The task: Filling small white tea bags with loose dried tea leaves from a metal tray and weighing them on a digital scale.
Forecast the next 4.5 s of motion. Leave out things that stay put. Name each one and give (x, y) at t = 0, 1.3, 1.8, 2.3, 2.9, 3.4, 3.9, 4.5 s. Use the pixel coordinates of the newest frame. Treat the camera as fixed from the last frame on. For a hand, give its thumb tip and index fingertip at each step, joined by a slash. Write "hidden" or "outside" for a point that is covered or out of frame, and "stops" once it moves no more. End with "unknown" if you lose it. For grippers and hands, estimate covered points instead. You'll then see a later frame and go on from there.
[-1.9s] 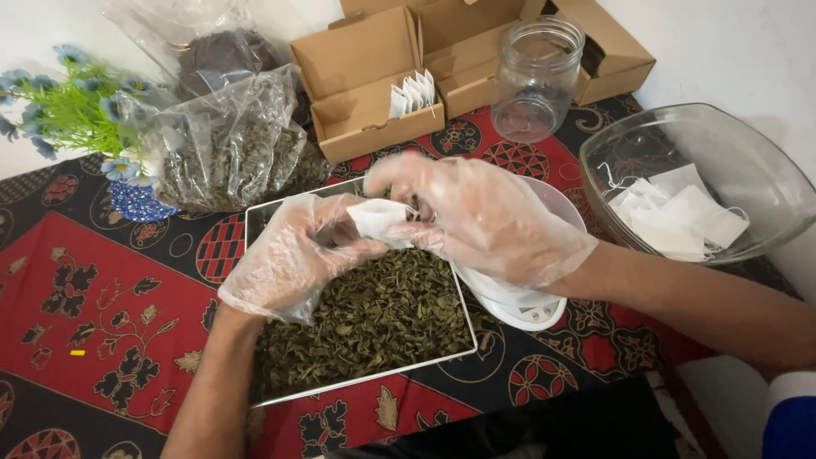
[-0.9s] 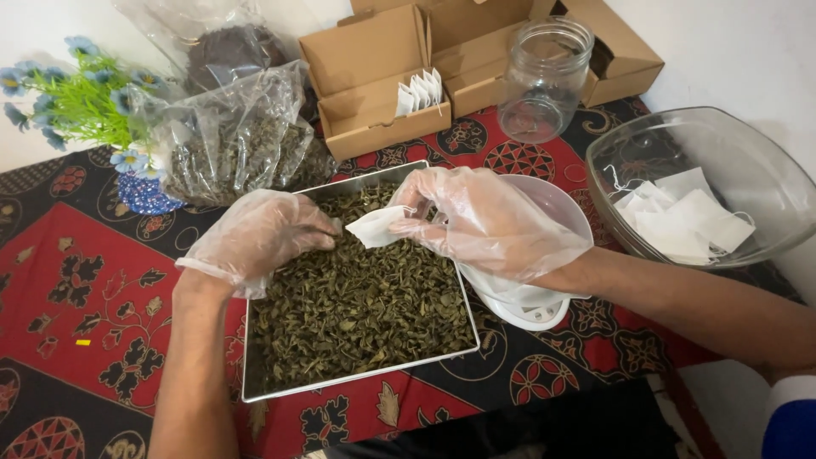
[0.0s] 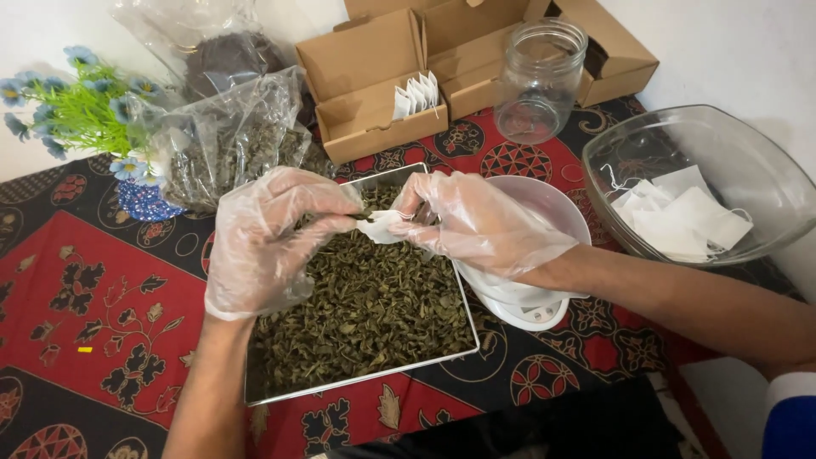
left hand: (352, 219)/(355, 208) (360, 232)/(358, 218) (367, 234)/(363, 224) (368, 227)/(369, 223) (368, 227)/(370, 223) (369, 225)/(372, 223) (381, 240)/(377, 226) (364, 233)/(353, 231)
right hand: (400, 227)/(403, 228) (405, 227)/(401, 220) (419, 230)/(386, 215) (442, 210)/(410, 208) (456, 187)/(421, 191) (470, 181)/(420, 190) (436, 219)/(398, 224) (413, 229)/(391, 199)

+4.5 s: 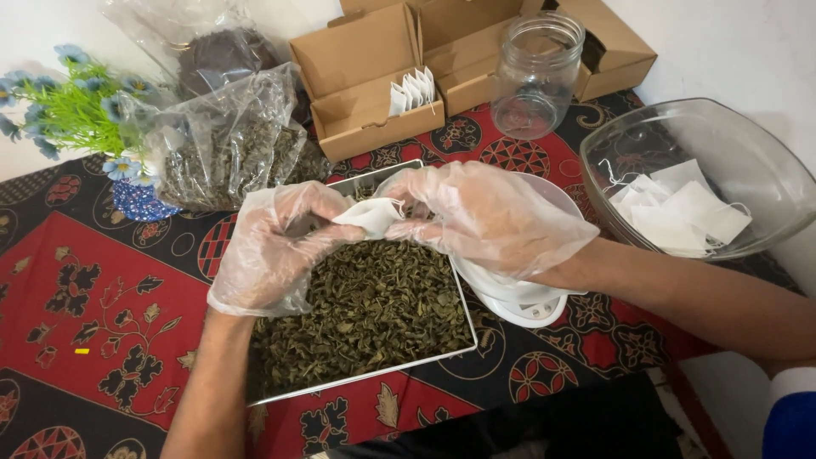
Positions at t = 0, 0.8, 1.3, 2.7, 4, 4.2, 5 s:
small white tea bag: (370, 217) (371, 220) (370, 224) (377, 222) (377, 224) (380, 226) (384, 228)
left hand: (360, 232)/(349, 230) (345, 263)/(344, 237) (341, 247)/(340, 242) (327, 191)/(342, 184) (335, 210)/(345, 207) (341, 218)/(356, 215) (334, 213)/(367, 214)
right hand: (409, 227)/(387, 197) (390, 240)/(380, 220) (388, 242)/(377, 225) (392, 240)/(383, 228) (394, 243)/(382, 234) (400, 243)/(382, 230) (394, 241)/(388, 236)

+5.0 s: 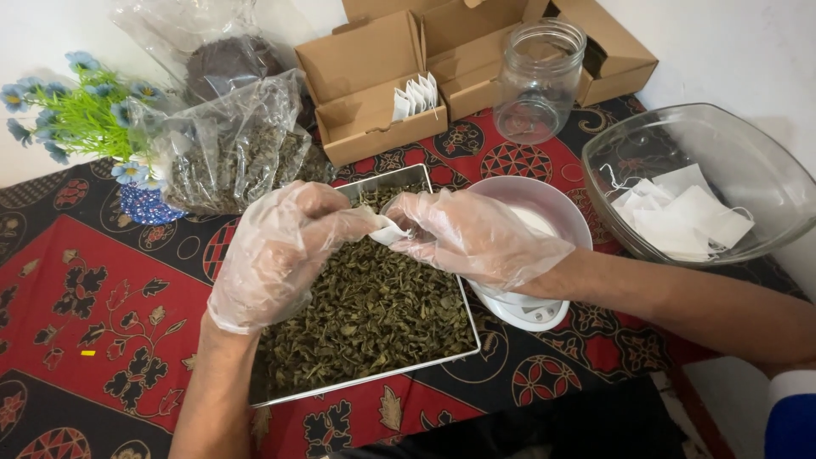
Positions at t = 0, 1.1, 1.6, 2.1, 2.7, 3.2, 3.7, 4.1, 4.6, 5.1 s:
left hand: (339, 218)/(372, 219) (360, 256)/(360, 243) (333, 208)/(336, 192) (358, 221)/(359, 221) (370, 228)/(367, 227) (360, 224)/(359, 222) (361, 235)/(354, 219) (367, 239)/(362, 224) (351, 256)/(355, 241) (345, 241)/(351, 230)
right hand: (399, 245)/(393, 240) (409, 246)/(382, 221) (410, 254)/(383, 224) (401, 247)/(391, 239) (399, 248)/(393, 237) (398, 248)/(394, 239) (399, 245)/(388, 238) (398, 247)/(386, 236) (404, 253)/(386, 222) (403, 256)/(388, 227)

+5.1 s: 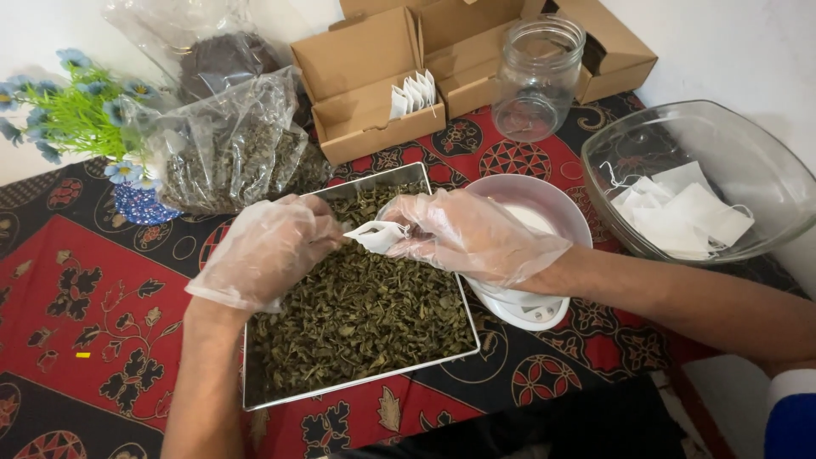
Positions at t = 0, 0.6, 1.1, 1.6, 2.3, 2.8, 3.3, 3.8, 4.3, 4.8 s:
left hand: (341, 239)/(348, 228) (355, 251)/(344, 241) (356, 225)/(353, 224) (353, 228)/(356, 213) (360, 231)/(360, 225) (354, 249)/(358, 218) (347, 220)/(344, 219) (353, 229)/(353, 227) (357, 230)/(354, 232) (364, 240)/(356, 236)
right hand: (400, 254)/(384, 225) (399, 252)/(384, 229) (398, 252)/(383, 230) (395, 243)/(388, 237) (394, 245)/(387, 238) (397, 241)/(385, 234) (393, 227)/(378, 199) (393, 228)/(375, 221) (427, 215)/(414, 216) (400, 229)/(376, 224)

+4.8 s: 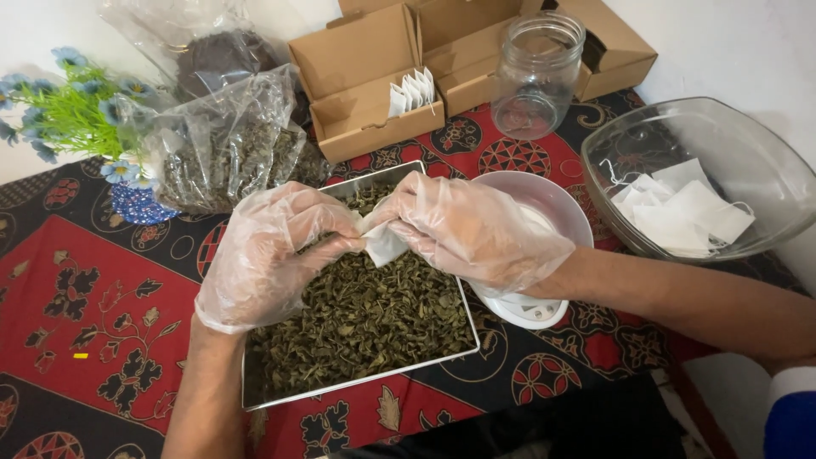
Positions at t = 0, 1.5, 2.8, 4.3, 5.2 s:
small white tea bag: (384, 242) (389, 239) (376, 244) (375, 243) (388, 216)
left hand: (363, 239)/(355, 234) (372, 240)/(366, 238) (387, 260)/(383, 268) (385, 259)/(385, 263) (373, 255)/(385, 230)
right hand: (400, 227)/(376, 222) (455, 203)/(423, 208) (427, 250)/(413, 208) (419, 234)/(395, 228) (404, 200)/(393, 206)

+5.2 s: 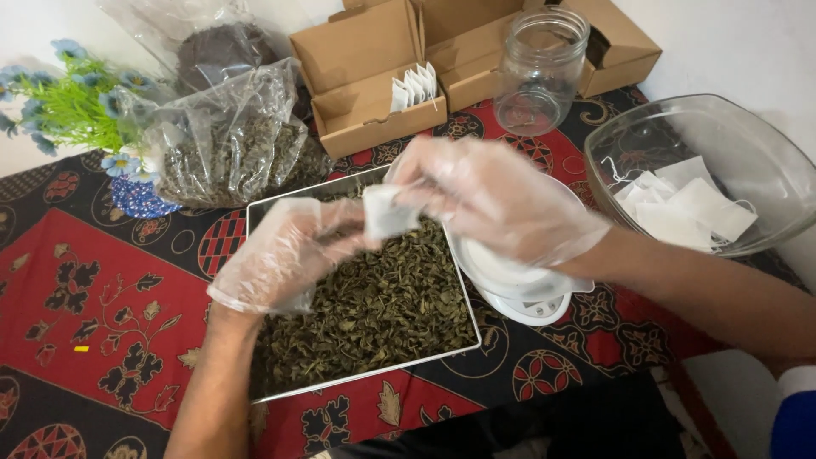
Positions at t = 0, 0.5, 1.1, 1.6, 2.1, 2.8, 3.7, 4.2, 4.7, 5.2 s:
small white tea bag: (390, 212) (505, 239) (502, 241) (502, 241) (502, 241) (502, 241) (484, 224) (411, 217) (363, 61) (386, 89)
left hand: (375, 251)/(388, 227) (367, 228)/(372, 204) (365, 222)/(368, 206) (364, 224)/(367, 205) (364, 223)/(366, 207) (364, 223)/(367, 206) (376, 239)/(380, 216) (409, 224)/(415, 226) (359, 76)/(363, 80) (396, 90)/(383, 112)
right hand: (406, 196)/(396, 202) (568, 194)/(490, 207) (559, 198)/(505, 166) (554, 157)/(518, 157) (531, 166)/(510, 160) (503, 196)/(491, 179) (582, 265)/(495, 174) (453, 202)/(419, 200) (452, 123)/(442, 101) (458, 129)/(442, 115)

